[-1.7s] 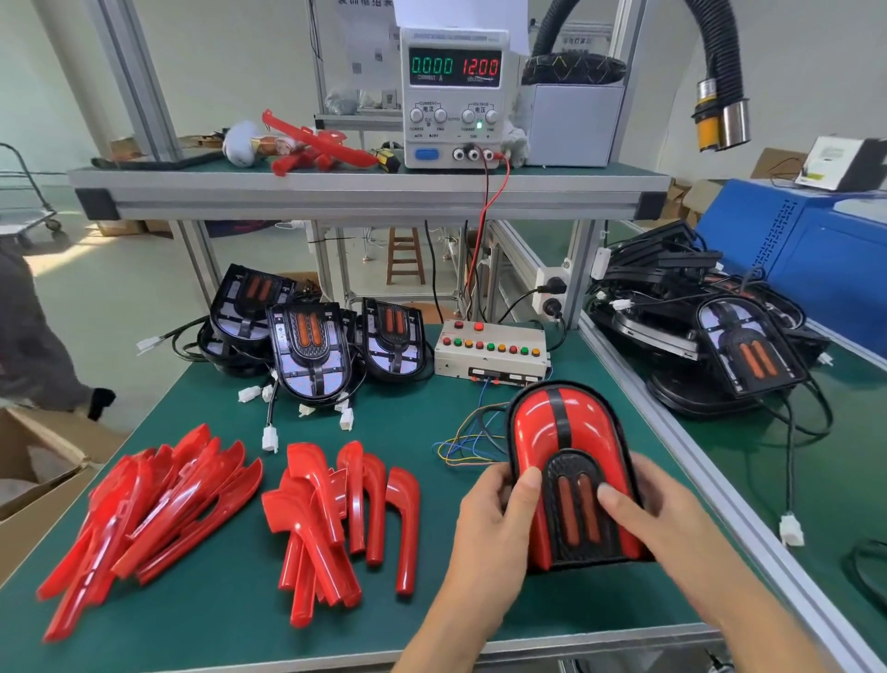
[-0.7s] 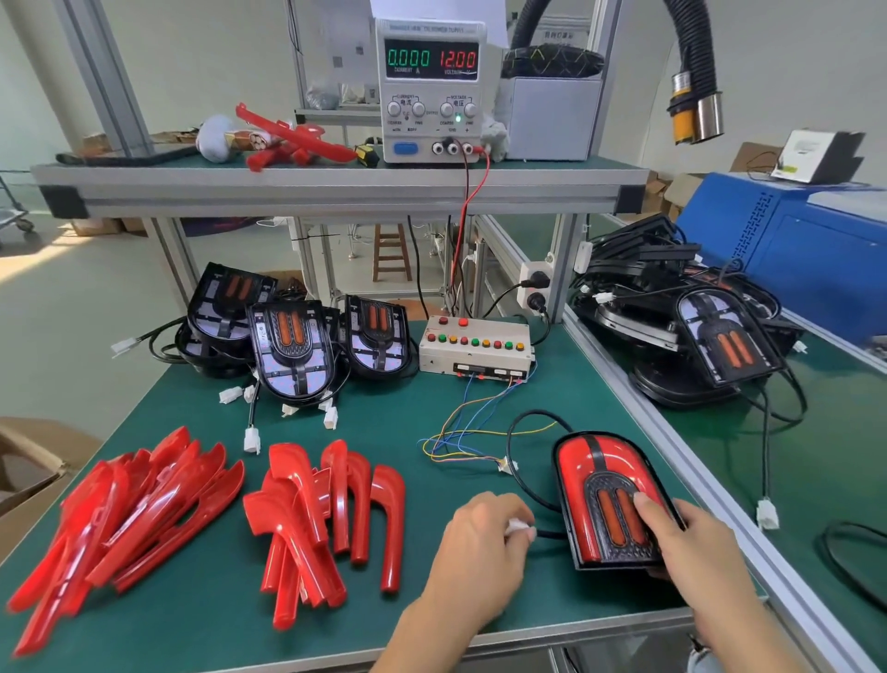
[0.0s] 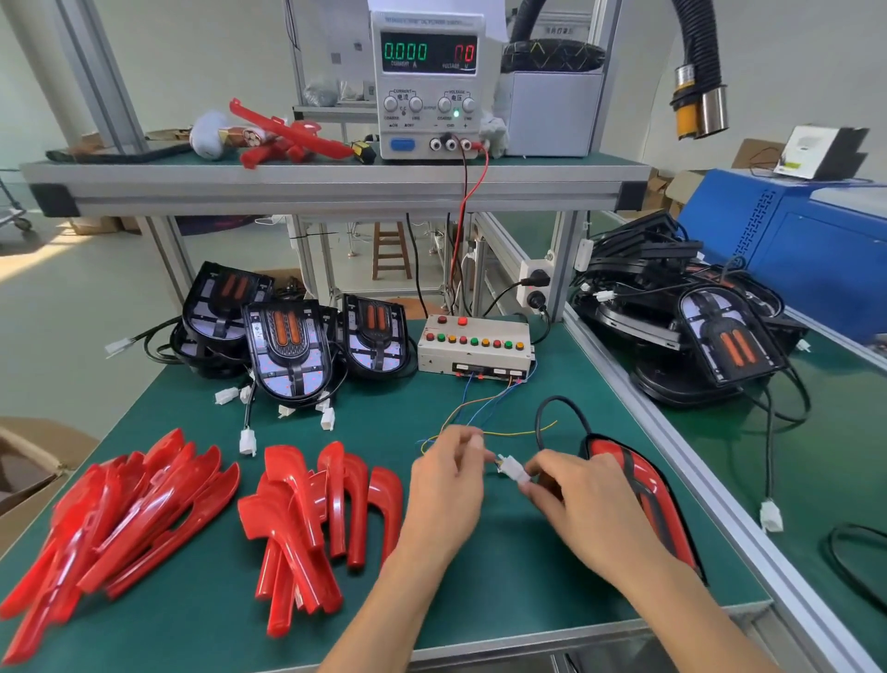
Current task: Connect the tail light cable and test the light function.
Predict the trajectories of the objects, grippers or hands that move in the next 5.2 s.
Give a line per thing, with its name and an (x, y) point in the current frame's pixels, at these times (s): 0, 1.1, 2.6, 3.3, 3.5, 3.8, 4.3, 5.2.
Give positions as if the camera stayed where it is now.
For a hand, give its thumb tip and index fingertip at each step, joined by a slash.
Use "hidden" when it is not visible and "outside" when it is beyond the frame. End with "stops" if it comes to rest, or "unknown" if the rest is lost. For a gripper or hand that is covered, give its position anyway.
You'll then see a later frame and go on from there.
white test connector with colored wires: (492, 459) (498, 434) (488, 449) (490, 464) (493, 468) (495, 478) (494, 481) (482, 491)
left hand: (479, 444)/(489, 440) (483, 422)/(499, 411) (478, 435)/(496, 425) (483, 468)/(488, 454) (485, 470)/(485, 459) (489, 476)/(482, 471) (485, 476)/(470, 480) (486, 493)/(469, 479)
right hand: (515, 483)/(523, 481) (528, 458)/(534, 462) (505, 477)/(519, 473) (503, 485)/(516, 482) (505, 488)/(519, 482) (504, 494)/(518, 490) (505, 501)/(516, 497) (665, 511)/(668, 562)

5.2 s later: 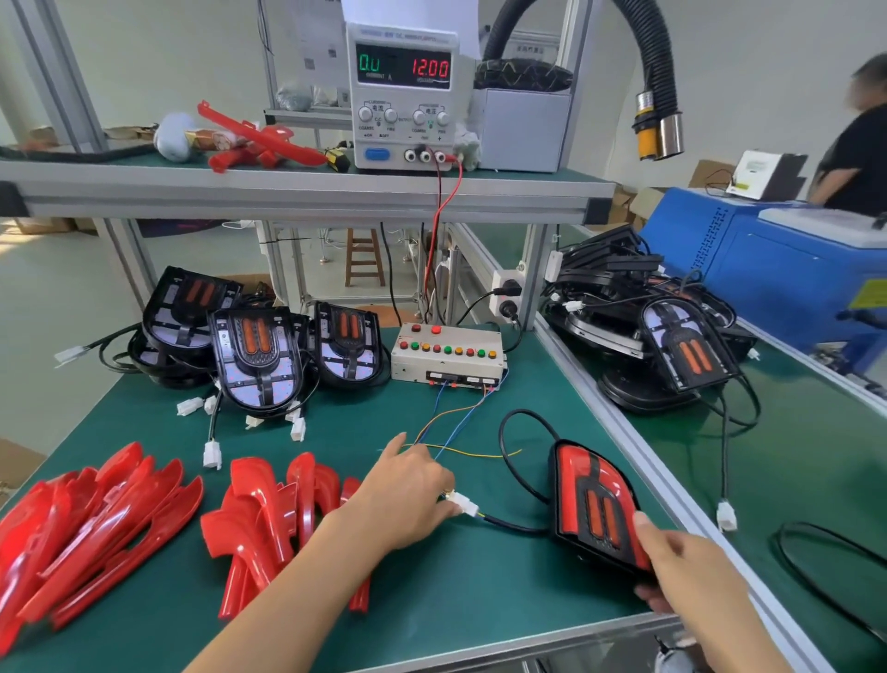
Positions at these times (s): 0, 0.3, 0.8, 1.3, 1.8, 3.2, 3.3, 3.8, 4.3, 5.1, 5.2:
assembled red and black tail light with cable: (600, 508) (560, 495) (544, 448) (539, 448) (541, 440) (542, 442) (542, 442) (541, 440) (541, 440) (542, 453) (545, 457)
white test connector with colored wires: (456, 500) (455, 503) (466, 482) stops
left hand: (459, 501)/(443, 488) (454, 502)/(436, 493) (425, 382)/(422, 394) (421, 373)/(417, 349) (420, 372)/(417, 350) (425, 376)/(426, 351) (431, 374)/(430, 349) (470, 381)/(483, 347) (468, 385)/(482, 346) (470, 484)/(479, 469) (470, 483)/(478, 472)
right hand: (631, 514)/(635, 563) (577, 511)/(577, 528) (572, 482)/(564, 472) (567, 482)/(559, 469) (573, 477)/(559, 463) (573, 479)/(562, 464) (572, 478)/(560, 464) (573, 479)/(559, 465) (573, 477)/(560, 463) (581, 478)/(565, 464) (588, 479)/(579, 458)

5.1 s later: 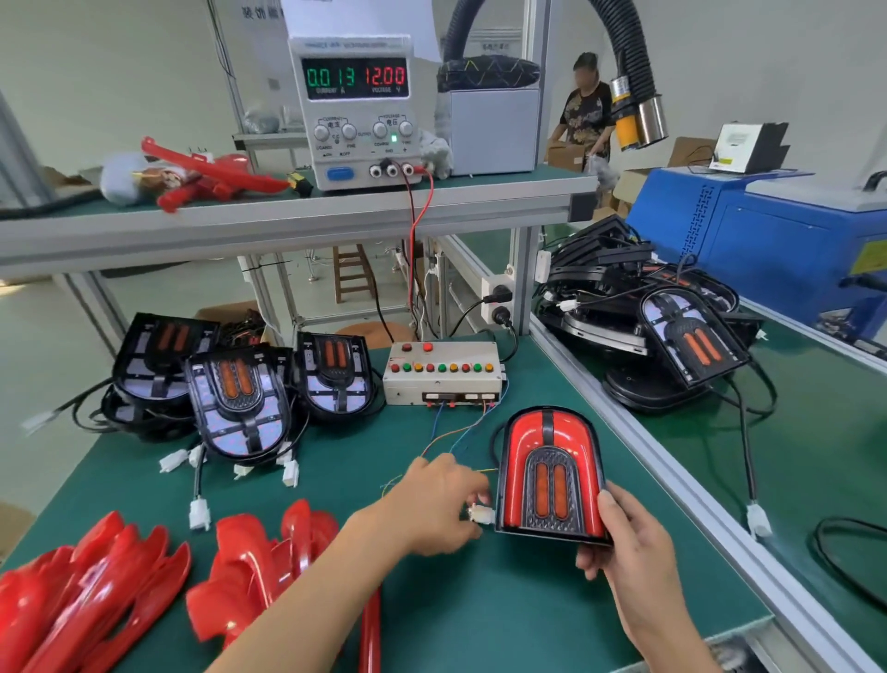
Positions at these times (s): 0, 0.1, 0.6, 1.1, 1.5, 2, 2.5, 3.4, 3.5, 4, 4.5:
assembled red and black tail light with cable: (552, 475) (555, 478) (567, 496) (575, 495) (575, 495) (575, 495) (568, 502) (828, 574) outside outside outside
white test connector with colored wires: (477, 513) (477, 518) (472, 538) (466, 521) (470, 532) (462, 538) (463, 534) stops
left hand: (478, 518)/(486, 499) (478, 517)/(486, 502) (466, 537)/(480, 521) (461, 514)/(457, 511) (465, 519)/(469, 508) (454, 537)/(456, 516) (497, 545)/(497, 535) (688, 640)/(711, 651) (743, 640)/(776, 633) (849, 479)/outside (819, 523)/(856, 574)
right hand: (597, 499)/(578, 485) (604, 500)/(592, 478) (618, 500)/(624, 489) (488, 565)/(498, 551) (465, 525)/(471, 528) (476, 555)/(487, 516) (590, 511)/(589, 536) outside/(838, 614) outside outside outside/(858, 579)

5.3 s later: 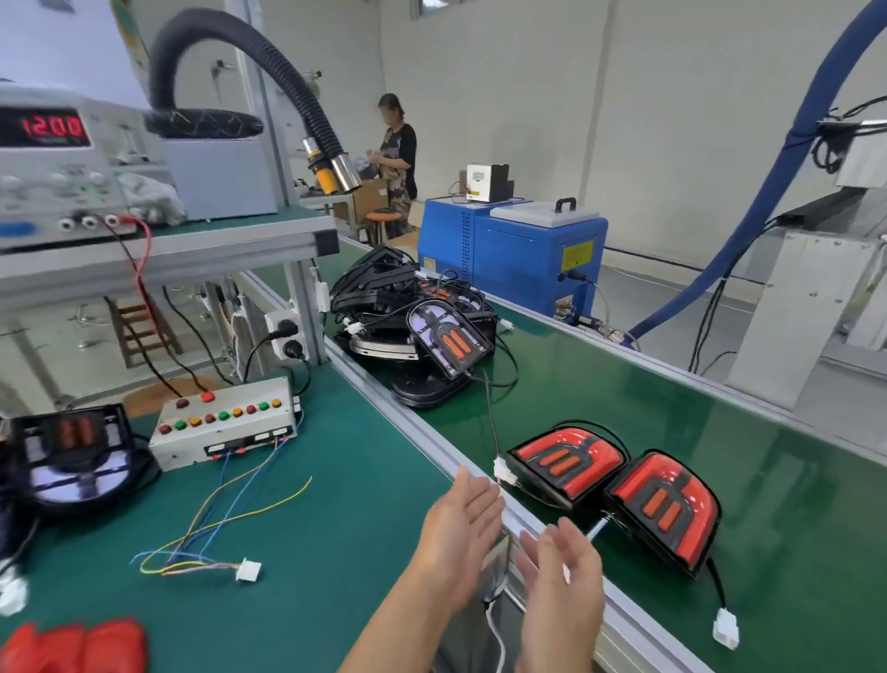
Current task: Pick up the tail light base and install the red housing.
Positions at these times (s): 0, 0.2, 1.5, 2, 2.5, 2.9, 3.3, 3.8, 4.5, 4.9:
black and white tail light base: outside outside hidden hidden hidden (186, 589) (287, 632) (287, 604) (271, 648) outside
curved red plastic housing: outside outside outside outside outside outside outside outside (114, 649) (242, 587)
left hand: (469, 469)/(492, 485) (362, 528)/(388, 526) unknown
right hand: (538, 536)/(553, 519) (430, 557)/(424, 539) unknown

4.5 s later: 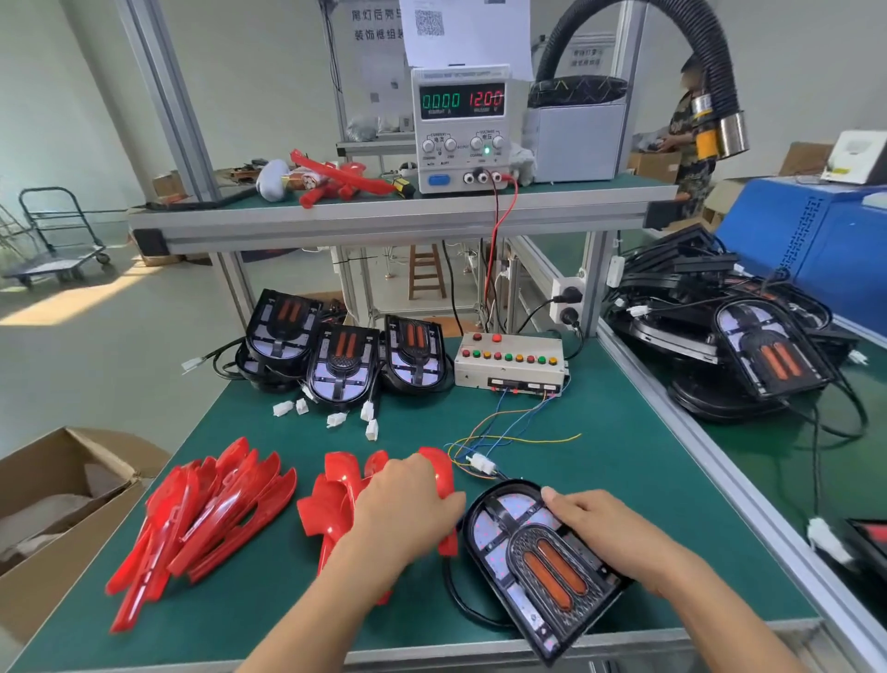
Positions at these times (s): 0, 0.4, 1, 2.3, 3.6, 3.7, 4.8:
black and white tail light base: (543, 566) (543, 576) (543, 576) (543, 573) (544, 573) (544, 573) (527, 520)
curved red plastic housing: (443, 497) (539, 504) (576, 506) (565, 519) (566, 525) (566, 525) (541, 480)
left hand: (456, 494)/(426, 507) (557, 484)/(545, 533) (464, 430)/(464, 472) (545, 477)/(515, 490) (540, 478)/(514, 493) (541, 480)/(514, 491) (513, 447)/(515, 457)
right hand: (538, 486)/(554, 544) (558, 531)/(555, 506) (605, 560)/(606, 536) (596, 579)/(596, 557) (592, 573)/(590, 564) (598, 564)/(594, 562) (590, 517)/(576, 500)

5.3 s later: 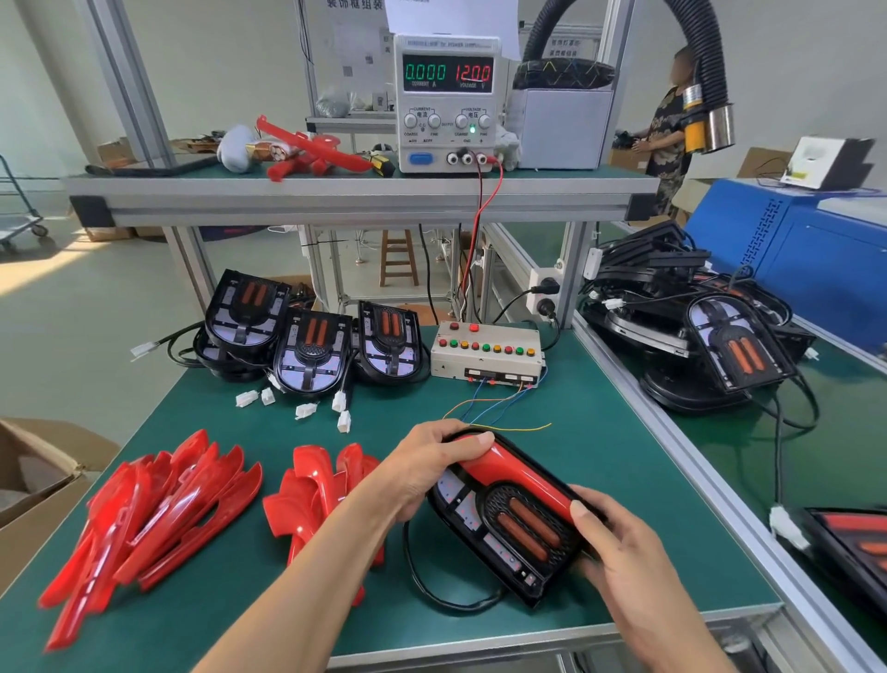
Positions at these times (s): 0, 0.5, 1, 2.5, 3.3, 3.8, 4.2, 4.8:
black and white tail light base: (507, 516) (511, 520) (513, 519) (526, 516) (536, 510) (538, 511) (543, 508) (552, 506)
curved red plastic housing: (520, 473) (518, 478) (521, 477) (539, 467) (560, 488) (566, 491) (573, 493) (584, 500)
left hand: (495, 442)/(493, 443) (501, 444)/(494, 446) (504, 445)/(496, 442) (510, 448)/(507, 440) (521, 447)/(515, 431) (532, 445)/(526, 431) (540, 461)/(524, 430) (445, 456)/(450, 456)
right hand: (567, 510)/(553, 495) (499, 453)/(501, 460) (506, 451)/(506, 467) (505, 431)/(499, 425) (520, 433)/(512, 435) (529, 436)/(520, 439) (544, 454)/(531, 429) (569, 450)/(558, 445)

